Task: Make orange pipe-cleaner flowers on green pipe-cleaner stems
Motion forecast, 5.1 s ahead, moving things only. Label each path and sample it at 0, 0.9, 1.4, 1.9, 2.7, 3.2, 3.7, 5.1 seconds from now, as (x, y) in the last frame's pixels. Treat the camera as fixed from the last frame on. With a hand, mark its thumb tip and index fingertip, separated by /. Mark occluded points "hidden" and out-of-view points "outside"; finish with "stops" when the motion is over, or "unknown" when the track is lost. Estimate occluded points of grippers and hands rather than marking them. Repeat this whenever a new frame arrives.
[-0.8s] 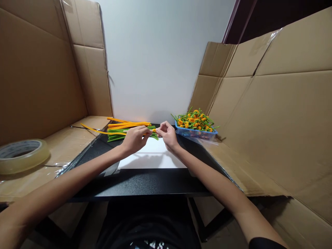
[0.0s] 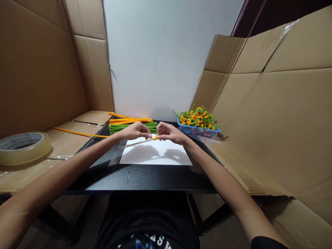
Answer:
orange pipe cleaner: (104, 136) (105, 135) (108, 135) (110, 125) (109, 133) (106, 132) (111, 144) (118, 128)
thin wooden stick: (142, 142) (154, 131) (147, 115) (140, 129) (149, 115) (147, 135) (146, 120) (151, 125)
left hand: (152, 136)/(150, 140) (152, 131)/(152, 134) (154, 126)/(153, 123) (149, 133)/(147, 134) (152, 128)/(152, 130) (148, 132)/(148, 134) (154, 127)/(154, 128) (150, 128)/(155, 127)
right hand: (158, 138)/(159, 132) (155, 134)/(153, 138) (154, 128)/(155, 128) (153, 135)/(151, 136) (156, 126)/(157, 127) (159, 136)/(154, 137) (161, 126)/(158, 126) (161, 128)/(158, 128)

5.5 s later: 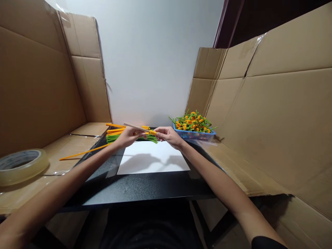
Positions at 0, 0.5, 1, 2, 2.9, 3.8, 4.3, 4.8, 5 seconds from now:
orange pipe cleaner: (106, 145) (114, 140) (151, 142) (150, 139) (116, 141) (119, 145) (121, 148) (117, 149) (118, 152)
thin wooden stick: (140, 129) (147, 134) (140, 143) (140, 136) (142, 138) (145, 144) (147, 148) (143, 138) (144, 137)
left hand: (146, 135)/(146, 136) (147, 136)/(147, 138) (145, 140)/(142, 140) (143, 139)/(143, 139) (144, 134)/(145, 135) (143, 144)/(146, 144) (144, 147)/(147, 148) (143, 142)/(146, 143) (144, 142)/(144, 143)
right hand: (154, 134)/(152, 134) (157, 135)/(154, 135) (156, 144)/(153, 145) (154, 141)/(153, 141) (152, 141)/(149, 143) (151, 143)/(150, 148) (149, 152)/(150, 152) (151, 144)/(151, 150) (149, 141)/(151, 148)

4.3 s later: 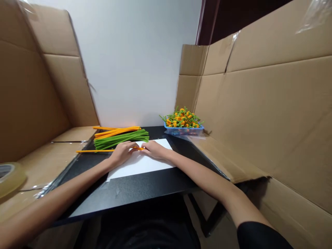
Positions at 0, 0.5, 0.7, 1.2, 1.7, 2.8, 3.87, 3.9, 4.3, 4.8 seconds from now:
orange pipe cleaner: (110, 151) (106, 153) (108, 156) (137, 151) (135, 144) (138, 137) (138, 155) (137, 157) (139, 146) (138, 136)
thin wooden stick: (139, 148) (133, 139) (134, 137) (128, 150) (126, 140) (134, 132) (128, 156) (128, 159) (135, 145) (131, 131)
left hand: (136, 148)/(138, 149) (134, 143)/(137, 144) (134, 142)/(135, 144) (134, 148)/(133, 150) (129, 145)/(129, 147) (132, 138)/(131, 143) (132, 154)/(131, 158) (131, 155)/(130, 159) (134, 145)/(135, 148) (135, 139)/(134, 143)
right hand: (140, 152)/(142, 152) (142, 144)/(142, 150) (140, 141)/(142, 148) (140, 152)/(144, 156) (137, 145)/(141, 153) (140, 142)/(142, 143) (141, 155)/(144, 160) (141, 157)/(145, 161) (142, 148)/(145, 149) (141, 138)/(144, 144)

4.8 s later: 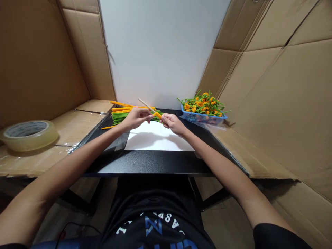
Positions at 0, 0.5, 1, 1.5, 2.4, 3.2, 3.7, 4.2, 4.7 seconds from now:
orange pipe cleaner: (157, 115) (155, 132) (158, 118) (157, 125) (144, 135) (162, 108) (157, 120) (154, 126) (159, 112)
thin wooden stick: (150, 109) (148, 133) (151, 115) (151, 123) (140, 137) (157, 103) (152, 118) (147, 125) (155, 109)
left hand: (153, 117)/(151, 121) (151, 127)/(150, 130) (153, 120)/(155, 122) (145, 120)/(144, 124) (154, 111)/(155, 117) (147, 116)/(147, 119) (150, 115)/(149, 120) (146, 118)/(144, 122) (152, 119)/(151, 123)
right hand: (160, 116)/(161, 124) (160, 132)/(162, 136) (162, 121)/(162, 124) (163, 125)/(164, 131) (152, 137)/(152, 141) (167, 112)/(166, 118) (161, 122)/(162, 128) (161, 126)/(161, 132) (164, 114)/(165, 121)

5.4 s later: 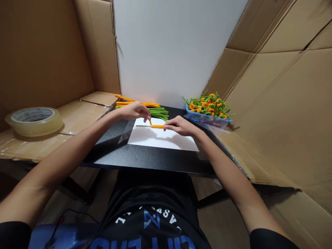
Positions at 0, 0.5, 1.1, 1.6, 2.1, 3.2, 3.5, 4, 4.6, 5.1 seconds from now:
orange pipe cleaner: (156, 127) (164, 108) (158, 121) (161, 118) (163, 112) (165, 105) (163, 114) (161, 117) (160, 115) (154, 126)
thin wooden stick: (150, 127) (159, 105) (154, 119) (154, 115) (158, 110) (162, 104) (159, 113) (157, 115) (156, 113) (151, 126)
left hand: (149, 118)/(149, 122) (155, 109)/(156, 112) (153, 115)/(151, 119) (150, 116)/(147, 121) (155, 113)/(153, 118) (156, 107)/(155, 109) (152, 111)/(150, 113) (156, 114)/(152, 114) (150, 112)/(148, 113) (151, 119)/(149, 121)
right hand: (164, 127)/(165, 132) (170, 111)/(169, 117) (166, 123)/(166, 128) (169, 119)/(170, 126) (170, 114)/(170, 120) (172, 108)/(172, 117) (173, 116)/(173, 124) (169, 118)/(168, 122) (170, 117)/(171, 124) (164, 126)/(166, 131)

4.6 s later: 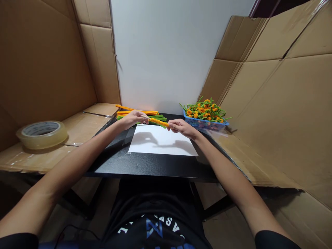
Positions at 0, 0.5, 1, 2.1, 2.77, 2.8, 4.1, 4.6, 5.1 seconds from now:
orange pipe cleaner: (158, 122) (154, 133) (158, 124) (162, 125) (159, 121) (159, 121) (158, 122) (159, 124) (159, 126)
thin wooden stick: (155, 121) (151, 133) (155, 123) (156, 122) (154, 120) (154, 120) (151, 121) (151, 122) (150, 126)
left hand: (149, 120)/(147, 121) (150, 127)/(148, 129) (150, 121)/(149, 122) (150, 120)/(150, 122) (147, 120)/(146, 123) (147, 120)/(146, 123) (150, 121)/(147, 123) (149, 122)/(146, 126) (150, 125)/(148, 130)
right hand: (168, 124)/(169, 131) (163, 132)/(165, 137) (168, 125)/(168, 130) (167, 126)/(167, 131) (166, 123)/(166, 122) (166, 124)/(166, 122) (166, 123)/(165, 127) (166, 122)/(165, 127) (165, 124)/(165, 131)

